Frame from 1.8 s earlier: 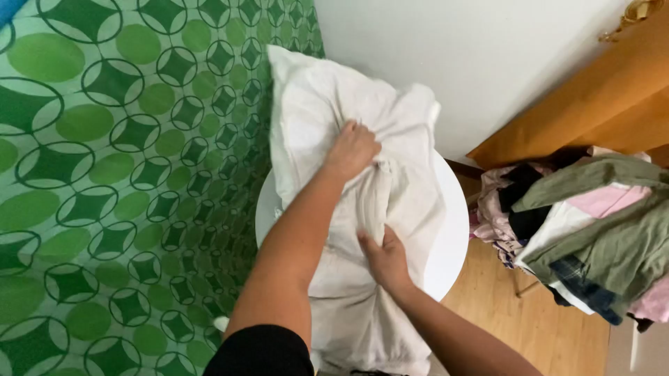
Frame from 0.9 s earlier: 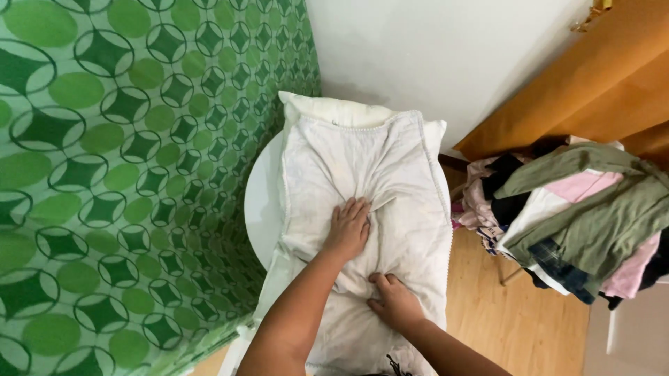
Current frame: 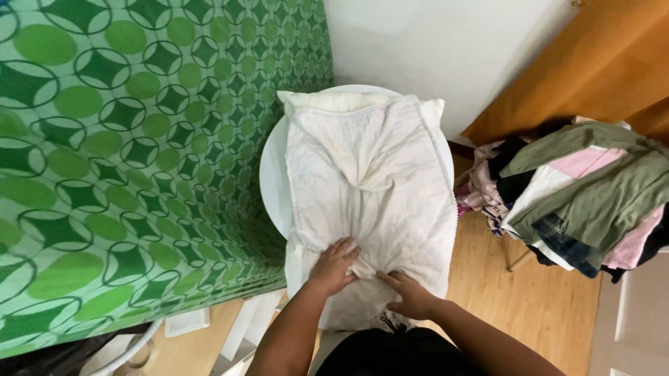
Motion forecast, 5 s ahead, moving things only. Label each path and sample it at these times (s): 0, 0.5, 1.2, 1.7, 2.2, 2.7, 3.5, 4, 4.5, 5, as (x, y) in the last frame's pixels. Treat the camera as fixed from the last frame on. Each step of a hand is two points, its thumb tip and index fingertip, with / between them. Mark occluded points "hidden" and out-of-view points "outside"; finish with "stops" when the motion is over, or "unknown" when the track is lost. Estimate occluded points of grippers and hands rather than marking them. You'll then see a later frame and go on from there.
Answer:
off-white pillowcase with lace trim: (368, 209) (381, 194) (404, 180) (371, 176) (370, 175) (379, 184) (402, 176) (404, 190) (391, 194) (403, 194)
left hand: (358, 277)/(360, 249) (402, 238)/(399, 235) (317, 112)/(319, 99) (387, 140)/(387, 124) (381, 227)/(386, 211) (304, 204)/(304, 204) (401, 193)/(409, 172) (385, 183)/(387, 171) (276, 165)/(271, 158) (401, 195)/(386, 154)
right hand: (389, 309)/(377, 271) (401, 249)/(400, 230) (471, 191)/(440, 177) (455, 221)/(455, 216) (399, 227)/(428, 196) (459, 215)/(465, 204) (407, 194)/(416, 179) (450, 163)/(449, 165) (532, 159)/(529, 164) (462, 168)/(459, 169)

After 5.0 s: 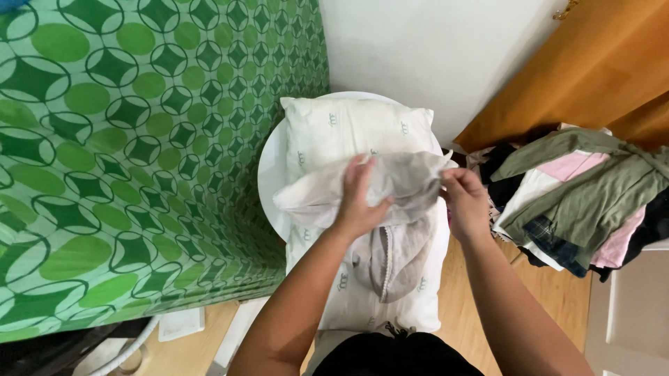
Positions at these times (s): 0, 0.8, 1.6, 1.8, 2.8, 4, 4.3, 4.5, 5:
off-white pillowcase with lace trim: (392, 198) (410, 192) (389, 125) (387, 60) (356, 113) (355, 142) (362, 145) (354, 164) (337, 185)
white pillow with green logos: (361, 214) (361, 214) (361, 214) (361, 214) (361, 214) (363, 208) (363, 214) (356, 228) (342, 243)
left hand: (389, 200)/(374, 159) (386, 142)/(385, 132) (298, 66)/(302, 55) (262, 35)/(261, 27) (332, 157)/(326, 150) (327, 194)/(283, 172) (310, 196)/(301, 183) (289, 221)/(285, 203) (297, 242)/(261, 224)
right hand: (449, 173)/(446, 175) (405, 218)/(395, 210) (472, 82)/(476, 74) outside (338, 159)/(314, 129) (401, 180)/(443, 175) (403, 188)/(408, 193) (404, 215)/(403, 215) (398, 221)/(427, 193)

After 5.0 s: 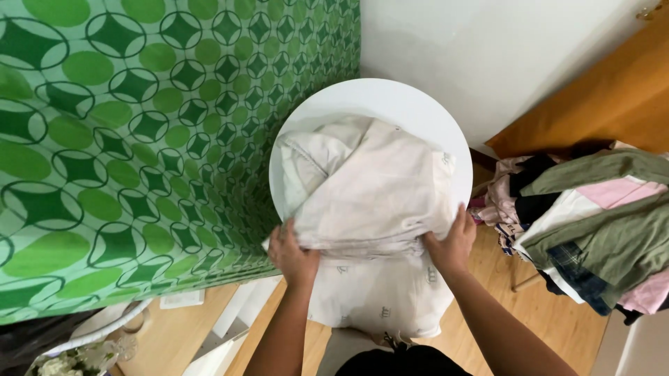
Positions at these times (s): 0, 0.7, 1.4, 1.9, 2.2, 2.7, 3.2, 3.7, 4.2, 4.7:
off-white pillowcase with lace trim: (366, 191) (385, 193) (398, 182) (393, 190) (389, 182) (393, 185) (402, 181) (417, 188) (411, 136) (404, 89)
left hand: (319, 246)/(284, 224) (369, 204)/(357, 166) (322, 160)/(321, 144) (377, 209)/(370, 186) (333, 166)/(335, 161) (327, 164)/(319, 147) (333, 175)/(327, 153) (355, 189)/(351, 168) (334, 106)/(326, 93) (349, 131)/(342, 105)
right hand: (426, 235)/(463, 208) (464, 150)/(442, 144) (459, 166)/(448, 139) (435, 166)/(427, 154) (424, 202)/(422, 170) (433, 195)/(428, 173) (474, 157)/(467, 138) (479, 159)/(473, 141) (482, 136)/(493, 98) (479, 85)/(479, 86)

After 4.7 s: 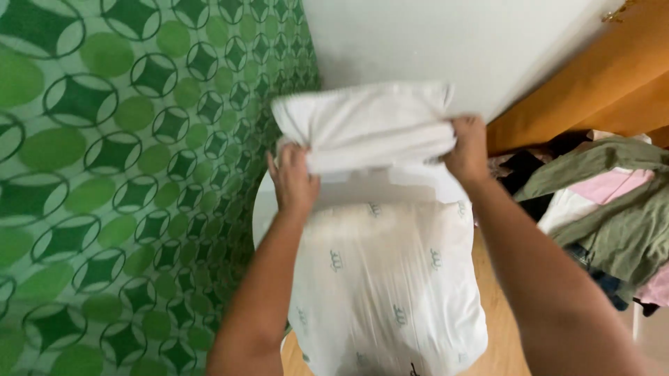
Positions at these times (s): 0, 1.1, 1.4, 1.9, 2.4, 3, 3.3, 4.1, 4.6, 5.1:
off-white pillowcase with lace trim: (371, 127) (386, 166) (397, 170) (415, 181) (419, 178) (418, 183) (418, 186) (402, 194) (405, 199) (408, 205)
white pillow with green logos: (385, 282) (405, 280) (396, 282) (377, 284) (386, 281) (379, 285) (371, 287) (368, 299) (368, 305) (379, 312)
left hand: (317, 176)/(306, 150) (426, 193)/(432, 173) (449, 202)/(448, 189) (433, 241)/(434, 241) (426, 231)/(435, 214) (416, 218)/(413, 202) (393, 202)/(376, 200) (380, 203)/(384, 193) (392, 207)/(387, 199) (382, 256)/(389, 216)
right hand: (452, 119)/(453, 118) (446, 269)/(449, 261) (425, 240)/(428, 224) (433, 220)/(435, 212) (439, 250)/(451, 230) (408, 241)/(413, 220) (414, 233)/(419, 216) (415, 227)/(421, 208) (419, 223)/(425, 205) (431, 217)/(450, 196)

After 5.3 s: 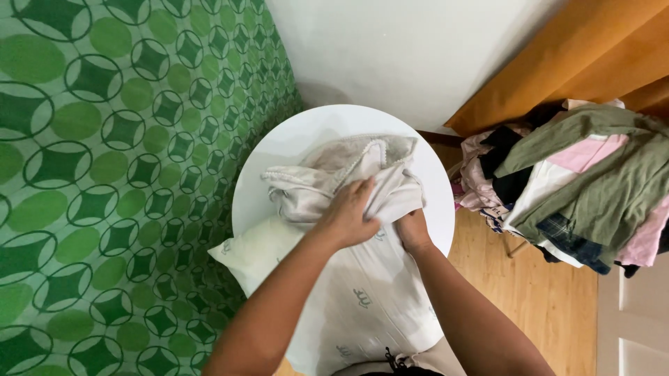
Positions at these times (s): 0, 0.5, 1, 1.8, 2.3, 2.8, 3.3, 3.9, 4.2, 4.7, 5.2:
off-white pillowcase with lace trim: (350, 180) (371, 195) (386, 198) (362, 204) (350, 205) (352, 208) (353, 219) (335, 220) (332, 226) (336, 221) (366, 211)
white pillow with green logos: (337, 290) (342, 293) (347, 290) (343, 289) (342, 290) (330, 289) (344, 294) (348, 298) (348, 297) (354, 290) (360, 288)
left hand: (375, 219)/(369, 176) (415, 240)/(423, 234) (391, 194)/(381, 171) (340, 237)/(319, 190) (340, 239)/(321, 196) (301, 224)/(273, 211) (302, 197)/(310, 202) (230, 211)/(253, 200) (261, 237)/(252, 241) (257, 222)/(270, 232) (275, 209)/(300, 207)
right hand: (389, 200)/(395, 182) (398, 210)/(396, 196) (402, 224)/(400, 209) (391, 247)/(391, 229) (375, 212)/(368, 205) (327, 198)/(342, 203) (332, 210)/(344, 207) (355, 187)/(374, 202) (356, 188)/(378, 202) (363, 187)/(377, 185) (299, 229)/(297, 210)

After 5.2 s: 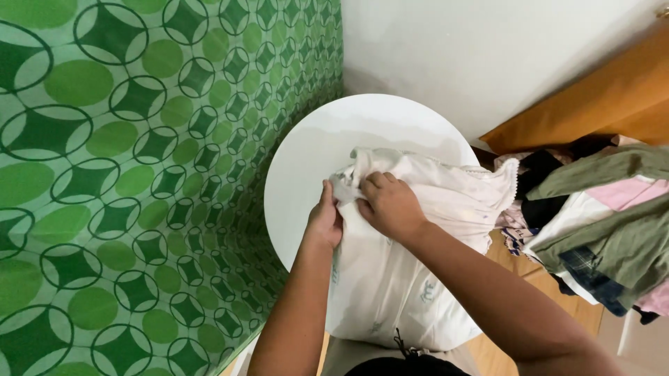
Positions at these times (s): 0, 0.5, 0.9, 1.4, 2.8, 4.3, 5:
off-white pillowcase with lace trim: (423, 196) (438, 200) (440, 200) (428, 202) (445, 205) (408, 188) (406, 193)
white pillow with green logos: (402, 272) (410, 273) (411, 273) (416, 272) (417, 271) (401, 269) (398, 268)
left hand: (324, 183)/(346, 184) (377, 214)/(381, 207) (381, 208)/(377, 201) (372, 202)/(375, 198) (374, 193)/(381, 190) (336, 238)/(335, 217) (362, 212)/(351, 212)
right hand: (360, 205)/(360, 185) (356, 204)/(357, 197) (367, 223)/(363, 214) (391, 169)/(405, 158) (393, 205)/(401, 196) (386, 236)/(387, 216) (382, 235)/(381, 226)

